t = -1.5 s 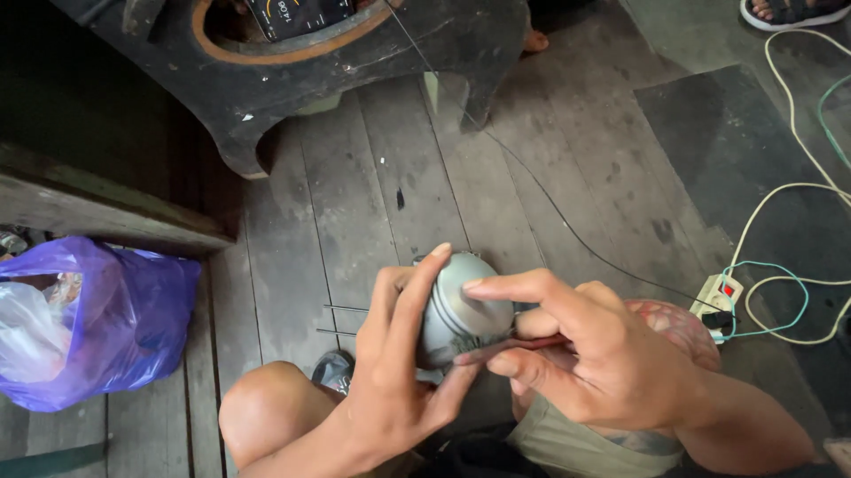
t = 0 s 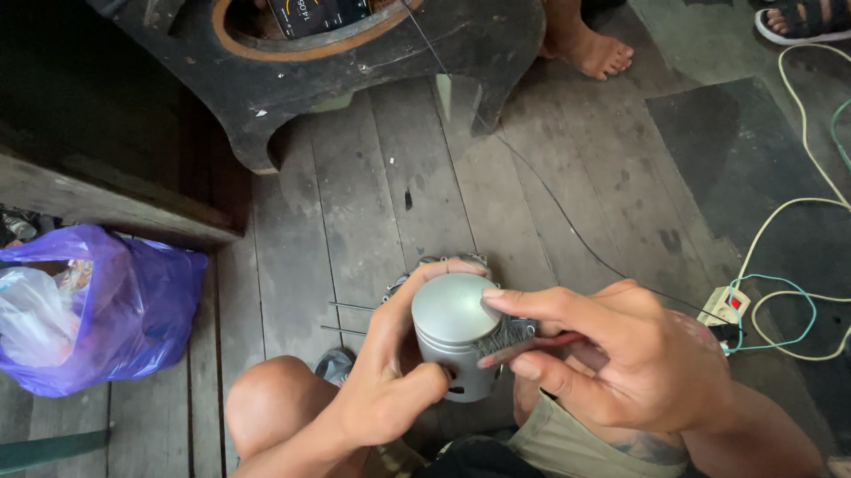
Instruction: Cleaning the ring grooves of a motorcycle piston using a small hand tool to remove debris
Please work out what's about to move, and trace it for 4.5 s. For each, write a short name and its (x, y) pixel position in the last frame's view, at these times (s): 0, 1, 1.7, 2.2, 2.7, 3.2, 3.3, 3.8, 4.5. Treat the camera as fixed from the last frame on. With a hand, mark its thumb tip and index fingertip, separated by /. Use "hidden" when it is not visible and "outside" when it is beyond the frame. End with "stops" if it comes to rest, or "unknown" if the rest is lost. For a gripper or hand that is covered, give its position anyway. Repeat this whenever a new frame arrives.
silver metal piston: (459, 332) (459, 321) (453, 319) (448, 327) (433, 324) (448, 326) (455, 331) (465, 345) (446, 367)
small red-handled wire brush: (535, 344) (520, 362) (543, 348) (570, 296) (541, 318) (567, 304) (558, 309) (540, 351) (552, 363)
left hand: (432, 374)/(479, 283) (499, 353)/(473, 281) (488, 354)/(462, 277) (480, 358)/(455, 275) (471, 354)/(439, 272) (478, 354)/(466, 270) (482, 364)/(473, 273) (500, 401)/(488, 297) (472, 430)/(471, 292)
right hand: (518, 360)/(492, 302) (504, 374)/(498, 354) (522, 364)/(517, 343) (554, 302)/(541, 283) (538, 316)/(523, 306) (542, 311)/(544, 288) (535, 323)/(534, 298) (521, 377)/(483, 306) (522, 394)/(480, 284)

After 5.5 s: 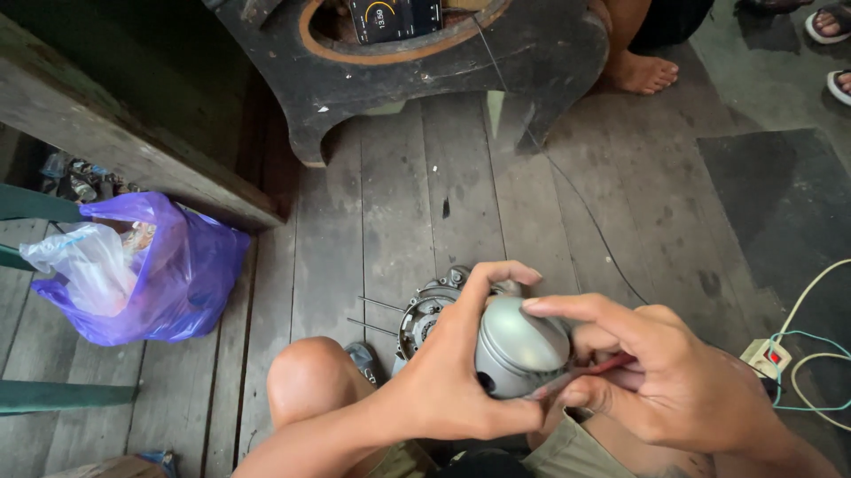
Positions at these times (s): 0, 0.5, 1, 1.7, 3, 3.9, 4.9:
silver metal piston: (521, 348) (523, 358) (517, 335) (514, 347) (507, 327) (510, 352) (499, 337)
small red-handled wire brush: (585, 370) (593, 377) (599, 352) (594, 349) (574, 343) (594, 357) (583, 340)
left hand: (547, 401)/(533, 285) (552, 403)/(548, 301) (544, 392)/(542, 288) (539, 391)/(541, 288) (529, 373)/(534, 275) (536, 416)/(548, 298) (532, 387)/(529, 280)
right hand: (559, 392)/(531, 314) (568, 406)/(527, 323) (574, 375)/(537, 304) (562, 369)/(527, 305) (547, 362)/(513, 300) (567, 379)/(518, 316) (556, 359)/(512, 295)

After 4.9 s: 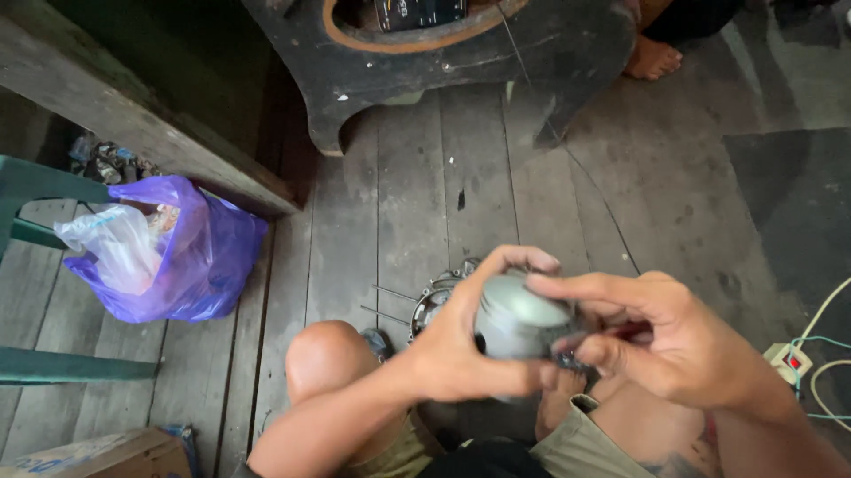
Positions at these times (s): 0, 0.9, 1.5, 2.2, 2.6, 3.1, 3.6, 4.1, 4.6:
silver metal piston: (521, 327) (523, 312) (524, 317) (519, 303) (525, 306) stops
small red-handled wire brush: (605, 333) (596, 334) (635, 318) (602, 333) (607, 306) (585, 340) (592, 340) (600, 300) (592, 292)
left hand: (553, 376)/(552, 271) (543, 358)/(526, 250) (555, 365)/(546, 255) (546, 338)/(541, 258) (554, 334)/(547, 263) (567, 327)/(544, 260) (570, 327)/(544, 257) (553, 319)/(549, 260) (534, 332)/(546, 265)
right hand: (577, 350)/(534, 286) (571, 350)/(539, 286) (611, 330)/(597, 317) (579, 339)/(576, 330) (578, 328)/(578, 301) (564, 343)/(563, 330) (570, 345)/(577, 339) (575, 307)/(583, 297) (565, 313)/(575, 301)

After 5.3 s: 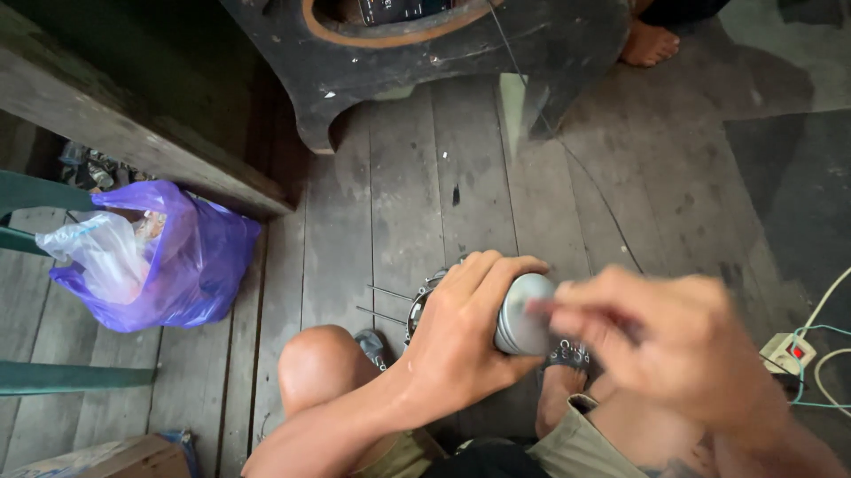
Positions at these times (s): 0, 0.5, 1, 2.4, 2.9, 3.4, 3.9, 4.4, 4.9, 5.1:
silver metal piston: (525, 315) (521, 320) (517, 315) (522, 321) (516, 321) (505, 307) (516, 323) (504, 306) (509, 319) (510, 320)
small red-handled wire brush: (582, 315) (564, 340) (560, 351) (569, 343) (587, 317) (593, 325) (590, 323) (563, 324) (602, 314) (598, 322)
left hand: (543, 343)/(541, 272) (561, 354)/(537, 286) (551, 339)/(530, 275) (539, 331)/(542, 267) (537, 343)/(536, 272) (539, 325)/(524, 259) (540, 323)/(534, 269) (507, 327)/(516, 261) (548, 352)/(533, 281) (550, 350)/(533, 283)
right hand: (564, 318)/(561, 305) (556, 352)/(538, 324) (555, 358)/(543, 346) (570, 351)/(556, 355) (570, 322)/(553, 305) (573, 329)/(566, 307) (572, 330)/(564, 302) (563, 335)/(547, 308) (585, 322)/(574, 293) (582, 326)/(572, 301)

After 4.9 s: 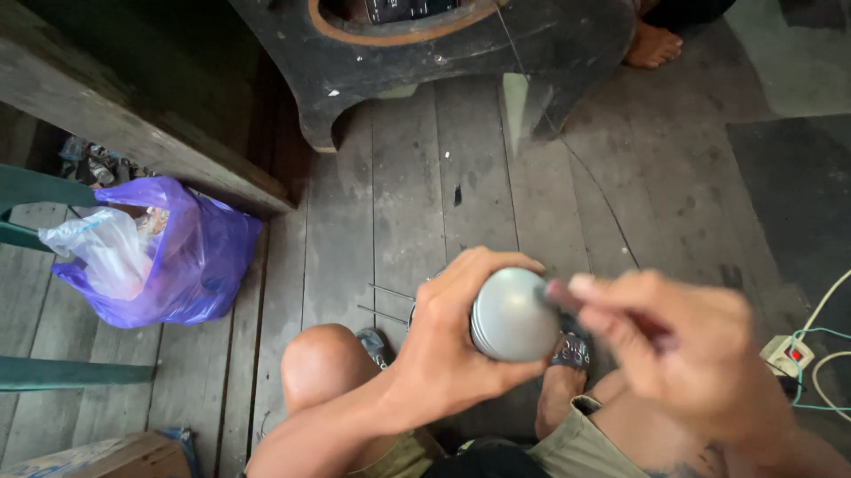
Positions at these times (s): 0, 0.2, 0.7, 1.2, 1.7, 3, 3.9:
silver metal piston: (513, 315) (515, 316) (515, 309) (521, 309) (518, 288) (484, 268) (504, 320)
small red-handled wire brush: (605, 311) (601, 318) (601, 314) (608, 307) (607, 322) (624, 305) (576, 317)
left hand: (552, 348)/(538, 277) (553, 345)/(538, 279) (548, 337)/(537, 272) (564, 373)/(536, 261) (557, 334)/(540, 227) (496, 304)/(480, 212) (528, 348)/(516, 282)
right hand: (588, 318)/(577, 290) (586, 322)/(575, 297) (589, 319)/(577, 299) (583, 317)/(578, 286) (575, 331)/(578, 298) (601, 305)/(592, 242) (549, 330)/(557, 304)

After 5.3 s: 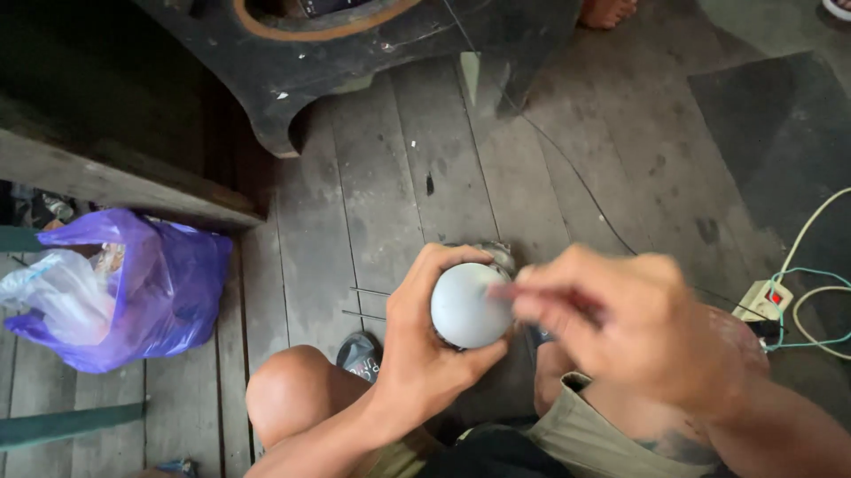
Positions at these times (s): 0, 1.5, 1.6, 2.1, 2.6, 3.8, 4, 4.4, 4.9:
silver metal piston: (471, 305) (478, 303) (476, 305) (488, 311) (475, 330) (483, 313) (483, 308) (487, 312) (499, 310)
small red-handled wire brush: (548, 297) (560, 292) (542, 336) (558, 293) (573, 328) (580, 323) (602, 279) (575, 293) (589, 280)
left hand: (505, 331)/(488, 264) (518, 324)/(491, 260) (511, 327)/(491, 265) (517, 327)/(498, 268) (528, 365)/(494, 280) (517, 367)/(510, 274) (522, 355)/(513, 268) (512, 332)/(494, 254) (492, 331)/(508, 261)
right hand: (523, 309)/(523, 288) (533, 302)/(550, 270) (517, 348)/(542, 330) (534, 302)/(546, 287) (551, 347)/(559, 323) (541, 340)/(527, 270) (575, 278)/(601, 263) (546, 305)/(555, 268) (555, 284)/(568, 261)

